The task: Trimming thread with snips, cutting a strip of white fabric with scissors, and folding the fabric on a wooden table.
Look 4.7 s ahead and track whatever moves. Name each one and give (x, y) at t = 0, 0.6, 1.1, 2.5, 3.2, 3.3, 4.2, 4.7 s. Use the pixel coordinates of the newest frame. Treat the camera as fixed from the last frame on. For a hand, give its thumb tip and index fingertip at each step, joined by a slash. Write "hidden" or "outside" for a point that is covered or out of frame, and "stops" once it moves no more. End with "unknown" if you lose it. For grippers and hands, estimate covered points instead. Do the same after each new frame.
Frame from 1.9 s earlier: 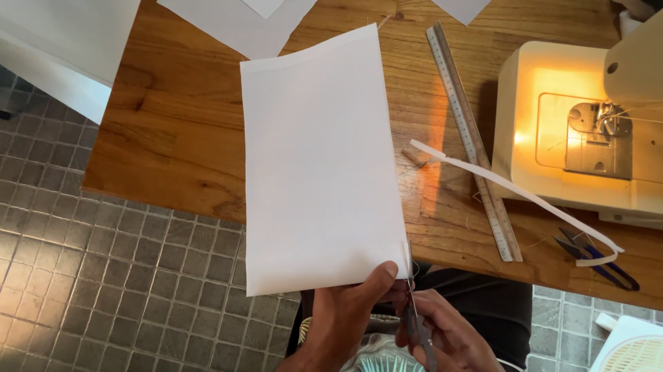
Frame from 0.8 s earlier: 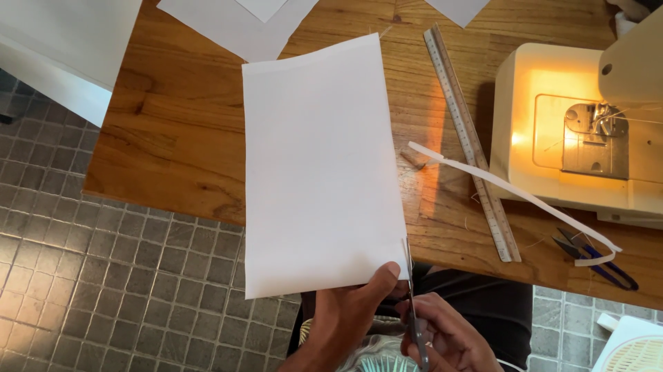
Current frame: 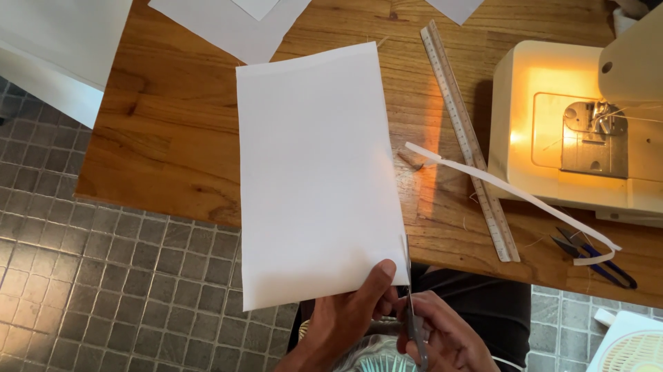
white fabric pouch: (318, 179) (319, 183) (324, 190) (330, 200) (333, 202) (332, 201) (327, 194) (345, 201)
grey-handled scissors: (410, 303) (411, 303) (417, 309) (417, 300) (416, 290) (418, 290) (420, 310) (431, 314)
left hand: (388, 265)/(389, 305) (389, 269)/(388, 309) (393, 280)/(389, 317) (398, 295)/(391, 333) (401, 314)/(395, 318) unknown
right hand: (405, 346)/(394, 304) (405, 343)/(392, 307) (416, 345)/(397, 303) (415, 337)/(401, 297) (411, 332)/(400, 292) (415, 331)/(403, 289) (417, 354)/(414, 304) (424, 344)/(409, 294)

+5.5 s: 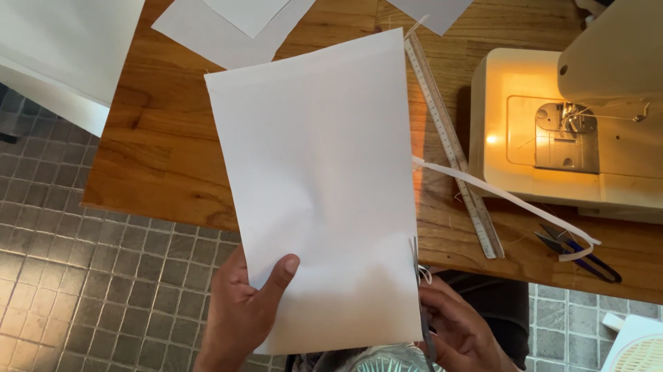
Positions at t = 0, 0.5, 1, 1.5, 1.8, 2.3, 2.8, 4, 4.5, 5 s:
white fabric pouch: (323, 196) (323, 196) (327, 203) (321, 200) (327, 210) (334, 218) (335, 221) (342, 233) (345, 238) (346, 241)
grey-handled scissors: (421, 300) (418, 295) (418, 290) (417, 284) (420, 287) (422, 282) (424, 278) (432, 273) (435, 269) (437, 269)
left hand: (292, 257)/(293, 237) (292, 256)/(291, 236) (293, 261)/(293, 245) (292, 261)/(291, 243) (293, 270)/(293, 252) (296, 271)/(300, 253) (298, 273)/(300, 251) (302, 287)/(302, 260) (305, 292)/(306, 267) (307, 292)/(307, 271)
right hand: (422, 335)/(404, 290) (418, 331)/(400, 292) (423, 328)/(403, 284) (418, 323)/(401, 284) (421, 324)/(402, 283) (422, 324)/(406, 281) (420, 320)/(410, 282) (432, 316)/(417, 270) (429, 313)/(419, 266) (439, 309)/(419, 265)

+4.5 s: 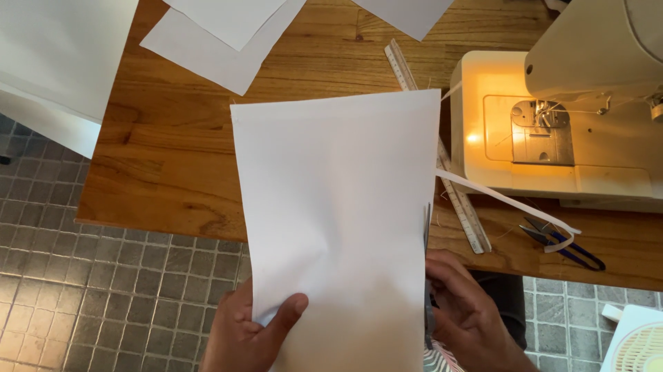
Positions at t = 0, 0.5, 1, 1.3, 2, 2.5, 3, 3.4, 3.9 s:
white fabric pouch: (339, 243) (340, 246) (349, 269) (360, 270) (367, 273) (361, 274) (363, 277) (365, 275) (364, 284)
grey-handled scissors: (427, 269) (428, 269) (423, 282) (435, 287) (435, 285) (432, 283) (433, 278) (433, 276) (434, 271)
left hand: (300, 297)/(301, 273) (302, 298)/(302, 277) (356, 252)/(330, 130) (409, 199)/(363, 149) (409, 207)/(372, 171) (407, 210)/(380, 176) (410, 214)/(398, 173) (416, 195)/(377, 165) (412, 200)/(375, 185)
right hand: (423, 312)/(411, 267) (431, 308)/(412, 266) (431, 323)/(413, 284) (438, 331)/(414, 289) (445, 334)/(415, 285) (435, 333)/(413, 286) (434, 327)/(417, 280) (437, 325)/(418, 278) (432, 322)/(419, 271)

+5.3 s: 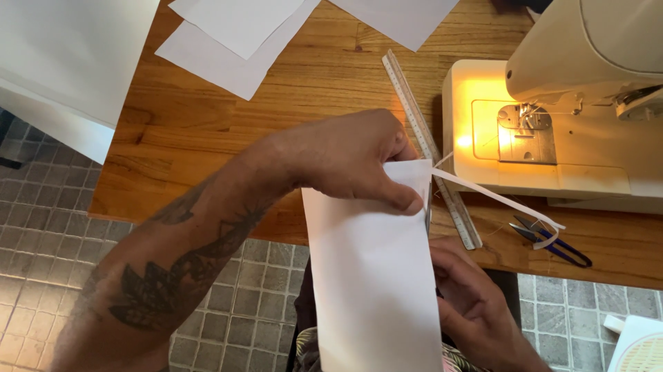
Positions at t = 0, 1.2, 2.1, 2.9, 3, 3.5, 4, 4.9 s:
white fabric pouch: (373, 279) (371, 279) (359, 276) (334, 247) (328, 242) (304, 209) (270, 125) (237, 122)
grey-handled scissors: (429, 232) (433, 223) (425, 212) (395, 176) (389, 169) (372, 138) (365, 104) (353, 112)
left hand: (409, 205)/(387, 203) (415, 208)/(383, 196) (409, 184)/(391, 193) (379, 157)/(359, 167) (373, 150)/(351, 160) (356, 118)/(322, 121) (291, 3)/(285, 10) outside
right hand: (425, 297)/(411, 254) (430, 277)/(418, 234) (421, 258)/(405, 210) (393, 215)/(378, 175) (388, 208)/(376, 170) (366, 173)/(358, 142) (382, 149)/(382, 140) (347, 149)/(358, 140)

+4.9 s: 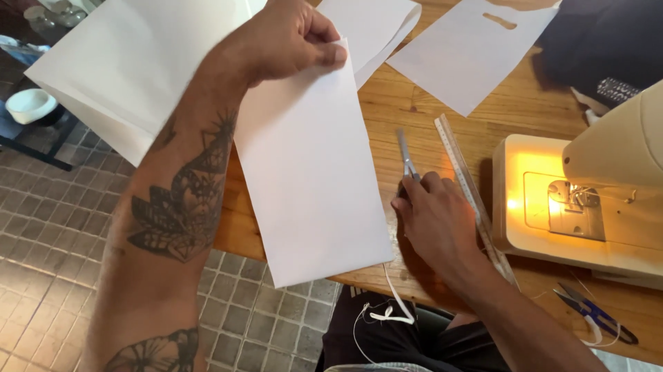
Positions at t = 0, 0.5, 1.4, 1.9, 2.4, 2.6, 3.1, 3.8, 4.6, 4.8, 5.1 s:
white fabric pouch: (311, 167) (329, 189) (342, 201) (373, 246) (376, 254) (383, 255) (377, 269) (371, 268) (373, 270) (373, 270) (377, 274)
grey-handled scissors: (407, 165) (409, 164) (458, 204) (470, 280) (469, 292) (473, 304) (472, 301) (462, 286) (458, 262) (458, 262) (461, 269)
left hand: (348, 57)/(339, 65) (338, 99)/(328, 69) (326, 201)/(291, 167) (344, 230)/(323, 186) (347, 247)/(321, 190) (354, 248)/(329, 190) (351, 261)/(316, 202) (348, 260)/(311, 207) (352, 262)/(314, 207) (352, 262)/(313, 209) (355, 265)/(317, 211)
right hand: (398, 198)/(408, 190) (432, 195)/(429, 189) (444, 244)/(447, 201) (469, 332)/(447, 283) (467, 340)/(454, 286) (464, 358)/(446, 306) (471, 342)/(447, 289) (467, 330)/(445, 279) (463, 316)/(445, 273) stops

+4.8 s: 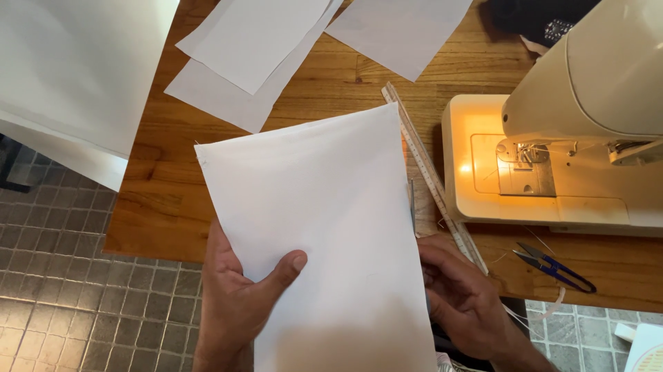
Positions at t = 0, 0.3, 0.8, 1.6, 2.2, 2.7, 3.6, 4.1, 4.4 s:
white fabric pouch: (326, 258) (331, 262) (328, 261) (338, 275) (320, 270) (330, 277) (278, 231) (250, 124) (274, 126)
grey-handled scissors: (416, 236) (420, 242) (419, 241) (436, 188) (447, 212) (444, 219) (400, 199) (398, 218) hidden
left hand: (301, 255)/(257, 204) (305, 257)/(261, 205) (303, 255)/(262, 204) (314, 275)/(279, 215) (297, 288)/(275, 264) (290, 295)/(288, 280) (254, 237)/(208, 190) (168, 123)/(138, 87) (182, 81)/(141, 43)
right hand: (419, 292)/(401, 249) (419, 288)/(402, 246) (418, 279)/(404, 243) (421, 243)/(414, 211) (460, 273)/(466, 206) (460, 276)/(458, 213) (429, 238)/(423, 232) (374, 169)/(357, 153) (378, 211)/(398, 224)

